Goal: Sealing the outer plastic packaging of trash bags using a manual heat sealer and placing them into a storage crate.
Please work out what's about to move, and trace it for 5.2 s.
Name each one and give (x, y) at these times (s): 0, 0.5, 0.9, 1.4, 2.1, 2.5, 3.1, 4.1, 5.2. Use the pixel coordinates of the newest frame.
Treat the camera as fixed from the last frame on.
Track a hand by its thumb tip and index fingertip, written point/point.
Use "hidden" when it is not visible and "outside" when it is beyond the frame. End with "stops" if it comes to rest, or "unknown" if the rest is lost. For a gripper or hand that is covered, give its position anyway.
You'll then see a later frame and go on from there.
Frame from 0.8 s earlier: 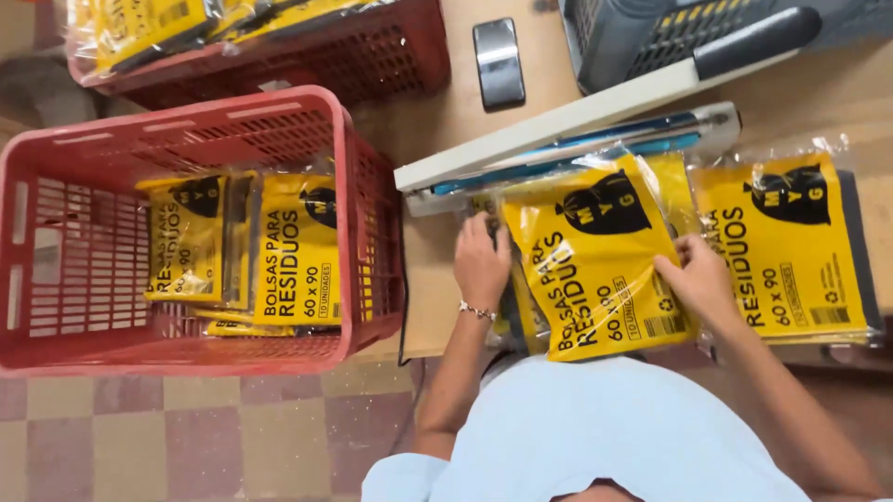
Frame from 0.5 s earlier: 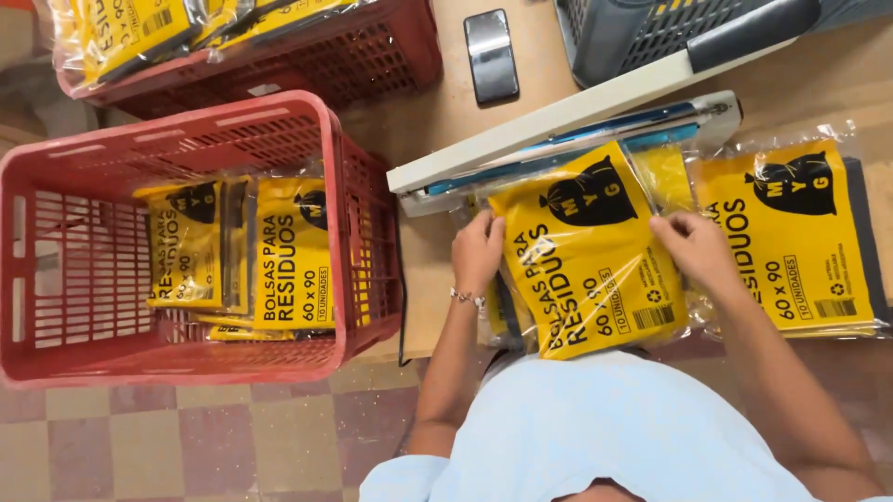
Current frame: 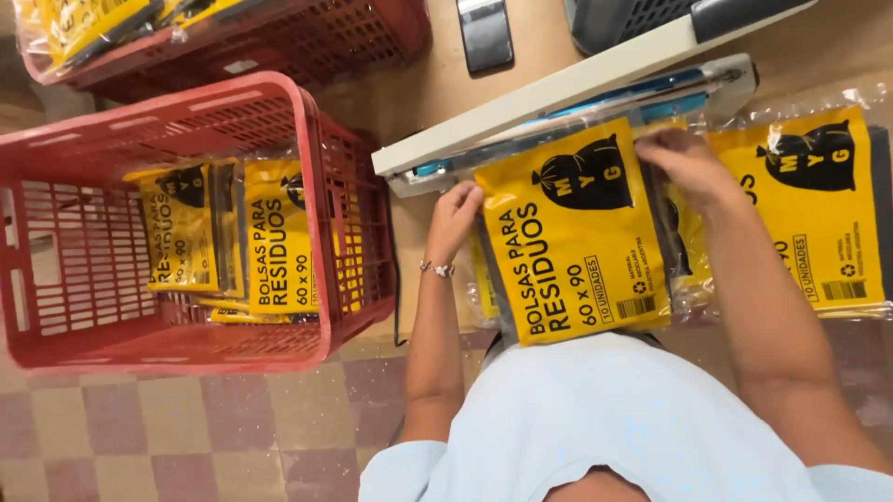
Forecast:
yellow trash bag pack in clear wrap: (572, 234) (571, 241) (567, 226) (564, 228) (565, 230) (567, 229) (570, 225) (585, 240) (787, 218)
white heat sealer with black handle: (572, 100) (572, 100) (572, 100) (575, 107) (567, 122) (568, 122) (573, 117) (572, 101) (572, 101)
left hand: (480, 191)/(486, 191) (477, 187)/(484, 197) (466, 171)/(468, 179) (463, 164)/(468, 183) (472, 178)/(482, 197) (512, 189)/(492, 205) (524, 191)/(495, 201) (499, 190)/(501, 201) (488, 209)/(480, 211)
right hand: (629, 153)/(635, 149) (638, 148)/(645, 143) (631, 121)/(648, 108) (531, 86)/(577, 71) (540, 103)/(567, 89) (541, 104)/(568, 92) (545, 100)/(568, 86) (652, 202)/(662, 186) (633, 166)/(649, 140)

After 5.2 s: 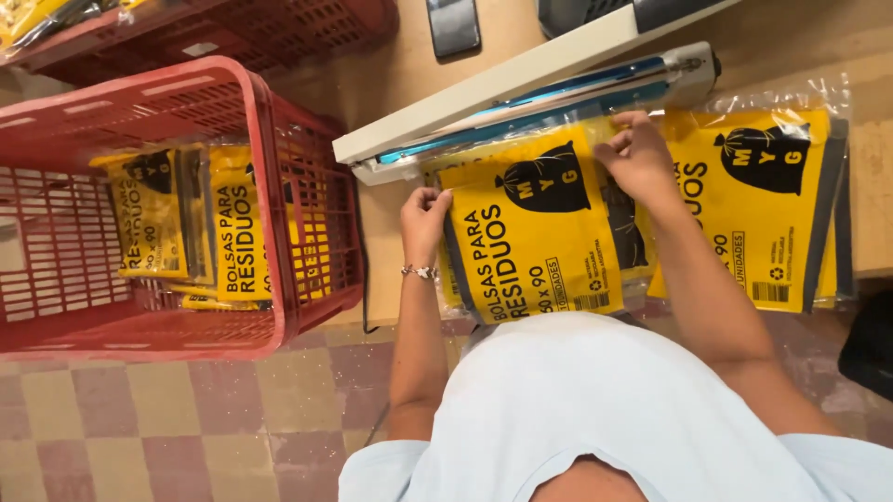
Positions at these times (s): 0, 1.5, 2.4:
yellow trash bag pack in clear wrap: (530, 230) (532, 216) (532, 211)
white heat sealer with black handle: (530, 81) (527, 109) (531, 103)
left hand: (452, 193)/(445, 195) (452, 174)/(430, 173) (469, 174)/(451, 176)
right hand: (594, 150)/(611, 124) (497, 97)/(524, 81) (505, 95)/(526, 86)

